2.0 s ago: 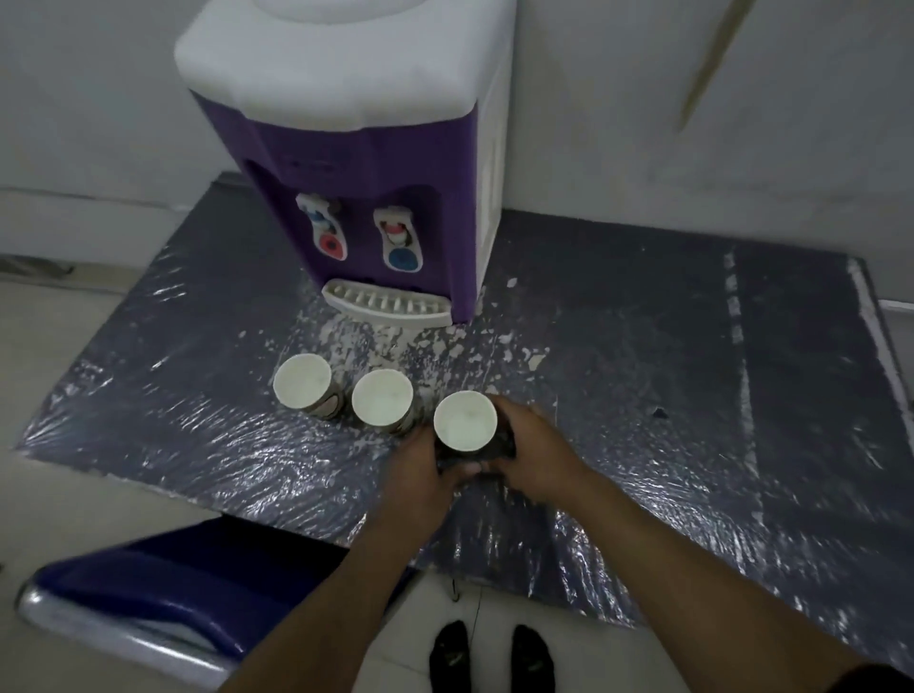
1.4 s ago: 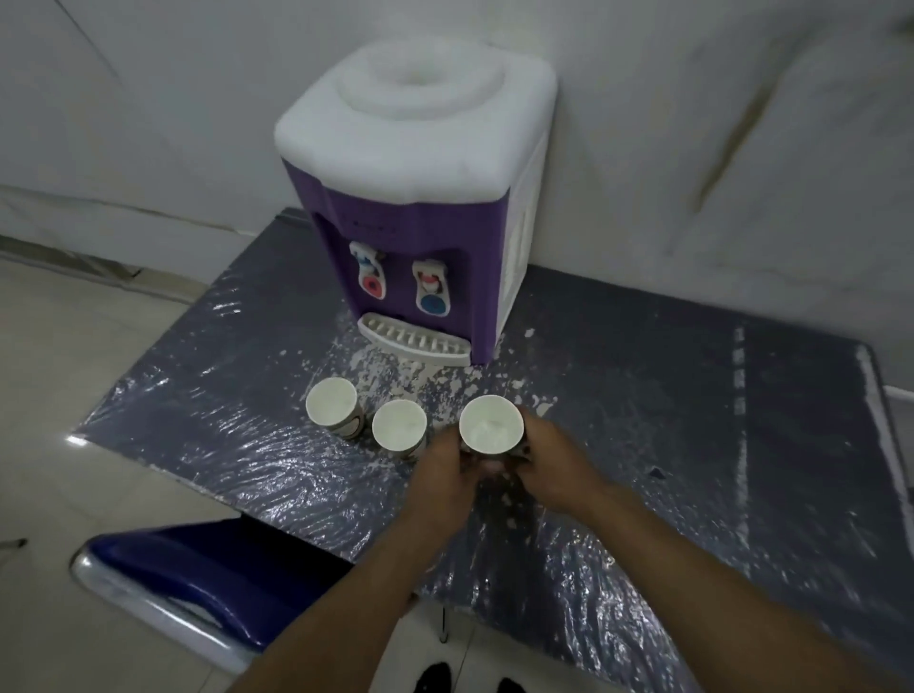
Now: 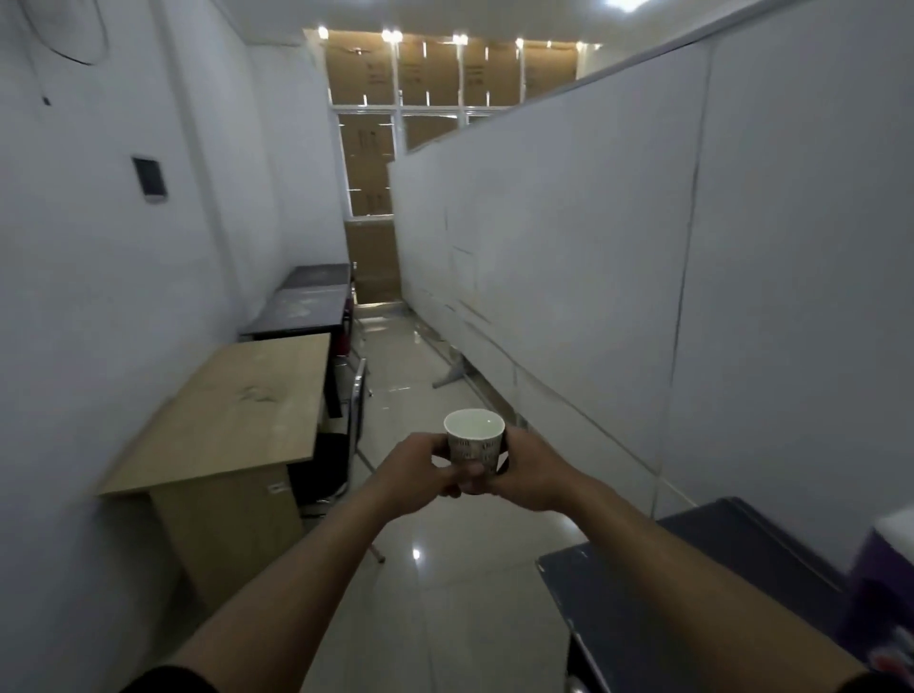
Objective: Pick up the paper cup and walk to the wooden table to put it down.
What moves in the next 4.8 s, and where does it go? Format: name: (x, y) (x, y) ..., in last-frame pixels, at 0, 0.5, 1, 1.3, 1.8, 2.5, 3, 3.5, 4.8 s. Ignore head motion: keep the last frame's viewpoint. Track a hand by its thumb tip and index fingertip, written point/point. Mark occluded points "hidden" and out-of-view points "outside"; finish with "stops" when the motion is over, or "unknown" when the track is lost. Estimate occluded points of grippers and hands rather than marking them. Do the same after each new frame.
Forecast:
printed paper cup: (474, 440) (413, 360) (401, 312) (392, 286) (391, 262) (389, 253) (353, 247) (311, 250) (245, 329)
left hand: (481, 467)/(475, 454) (417, 376)/(415, 366) (405, 322)/(402, 316) (394, 295)/(393, 291) (393, 268)/(392, 266) (393, 258)/(389, 257) (357, 253)/(354, 251) (316, 256)/(311, 256) (257, 330)/(244, 333)
right hand: (466, 486)/(463, 439) (408, 391)/(404, 360) (399, 334)/(395, 308) (388, 304)/(385, 285) (388, 274)/(387, 263) (390, 264)/(386, 254) (355, 257)/(350, 249) (316, 260)/(309, 255) (258, 335)/(239, 333)

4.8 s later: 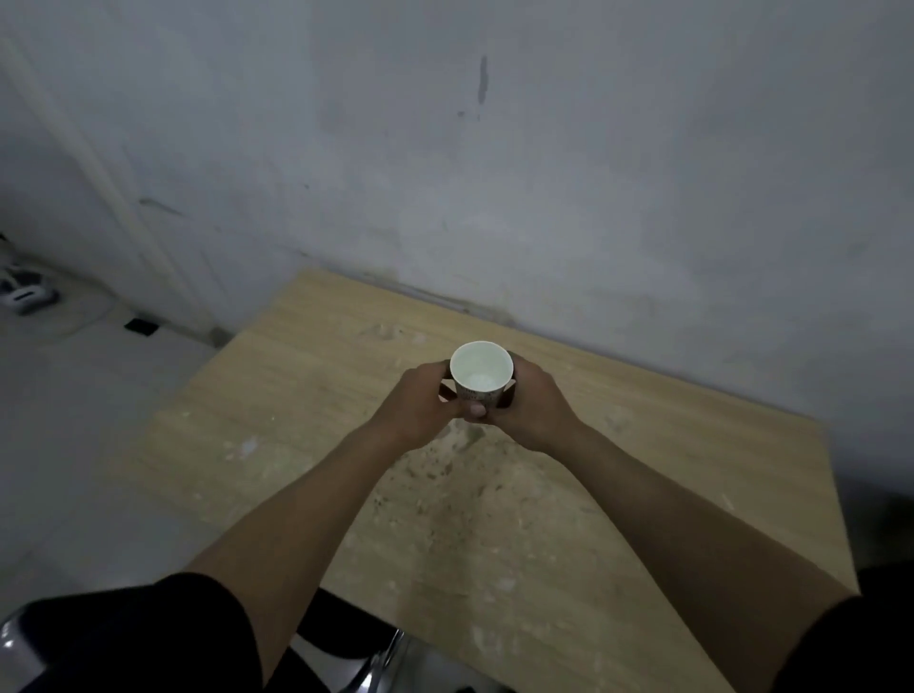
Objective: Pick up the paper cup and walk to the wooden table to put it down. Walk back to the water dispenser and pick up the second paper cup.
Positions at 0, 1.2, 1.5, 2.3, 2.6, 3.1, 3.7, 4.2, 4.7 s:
printed paper cup: (481, 373) (433, 460) (432, 459) (429, 462) (429, 462) hidden hidden hidden hidden
left hand: (483, 410)/(474, 373) (435, 492)/(429, 455) (434, 507)/(423, 443) (381, 465)/(340, 368) (313, 545)/(240, 459) outside outside outside outside
right hand: (467, 414)/(478, 360) (431, 487)/(432, 446) (440, 492)/(435, 441) (470, 423)/(449, 340) (393, 482)/(361, 393) (69, 682)/(46, 556) outside outside outside

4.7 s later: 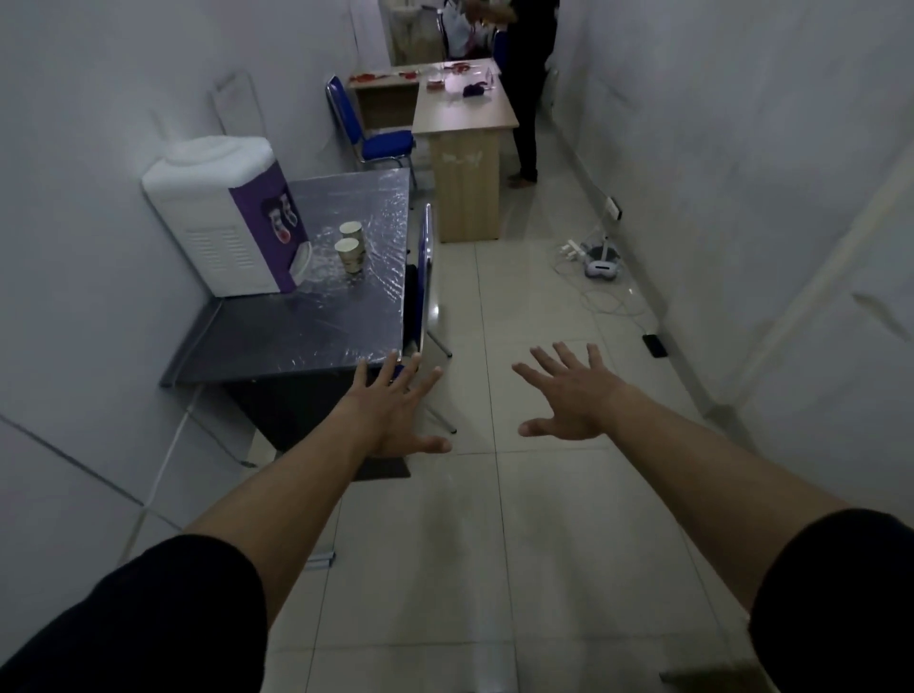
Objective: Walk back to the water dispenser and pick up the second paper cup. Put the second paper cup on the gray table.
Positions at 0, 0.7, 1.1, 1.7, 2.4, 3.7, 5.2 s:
printed paper cup: (353, 234) (353, 234) (353, 234) (353, 234) (353, 234) (349, 239) (430, 198)
left hand: (448, 442)/(437, 363) (483, 233)/(467, 201) (482, 192)/(457, 173) (422, 174)/(386, 189) (382, 209)/(380, 225) (360, 238)/(346, 242) (437, 196)/(428, 198)
right hand: (519, 427)/(518, 357) (507, 236)/(506, 201) (501, 193)/(491, 170) (428, 173)/(409, 167) (375, 196)/(361, 205) (362, 241)/(344, 246) (444, 202)/(432, 204)

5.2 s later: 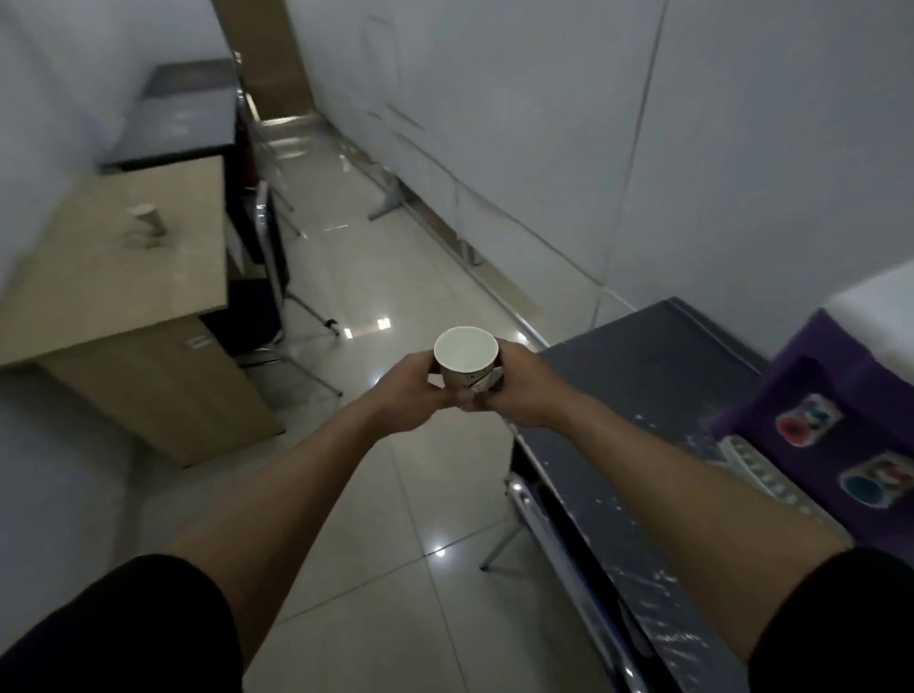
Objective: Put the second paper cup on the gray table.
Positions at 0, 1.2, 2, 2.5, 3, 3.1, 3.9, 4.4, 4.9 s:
printed paper cup: (467, 359) (258, 71) (252, 20) outside outside outside outside outside outside
left hand: (470, 396)/(472, 364) (262, 92)/(265, 78) (256, 29)/(256, 21) (266, 8)/outside outside outside outside outside outside
right hand: (461, 408)/(458, 355) (267, 114)/(256, 74) (260, 47)/(253, 23) (270, 21)/(262, 2) (273, 12)/outside (271, 7)/outside outside outside outside

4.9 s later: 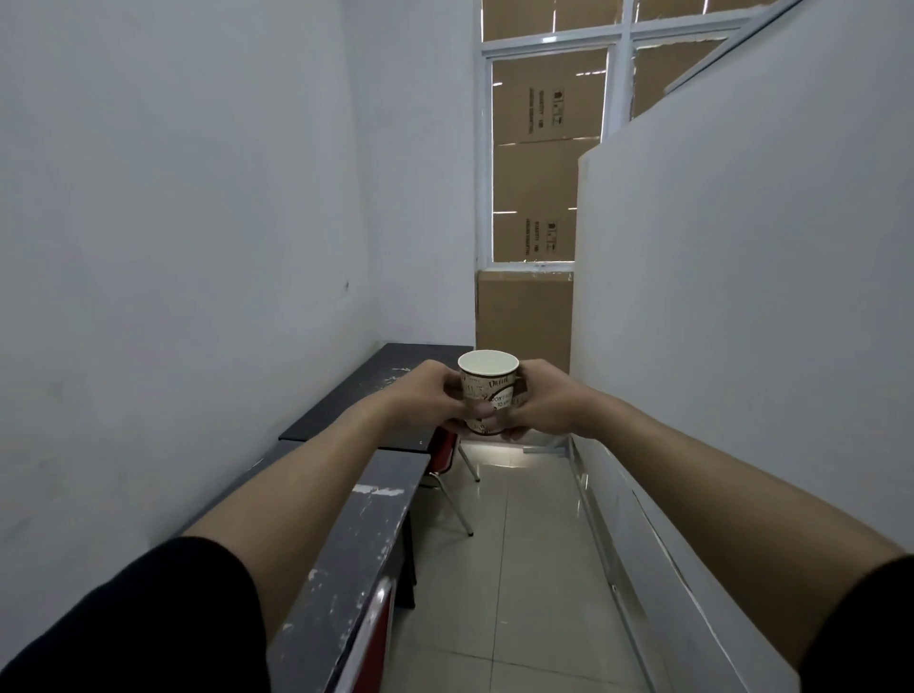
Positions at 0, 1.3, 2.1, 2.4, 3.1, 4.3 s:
printed paper cup: (488, 389) (318, 354) (189, 448) (183, 497) (226, 599) (244, 547)
left hand: (489, 410)/(491, 399) (327, 369)/(320, 362) (213, 456)/(195, 455) (213, 499)/(191, 506) (255, 597)/(227, 610) (266, 525)/(179, 578)
right hand: (489, 429)/(481, 397) (327, 372)/(310, 358) (209, 464)/(176, 456) (208, 508)/(169, 509) (253, 595)/(213, 602) (254, 526)/(187, 551)

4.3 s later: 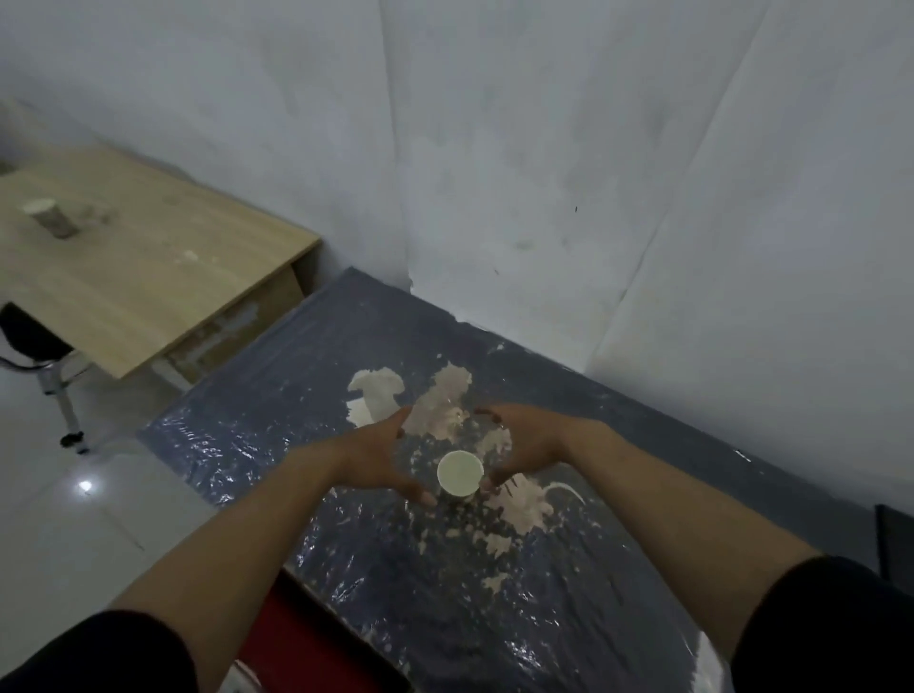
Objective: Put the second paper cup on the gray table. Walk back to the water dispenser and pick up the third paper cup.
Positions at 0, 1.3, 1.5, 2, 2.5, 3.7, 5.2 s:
left hand: (434, 504)/(416, 405) outside outside outside outside outside outside
right hand: (480, 485)/(473, 404) outside outside outside outside outside outside

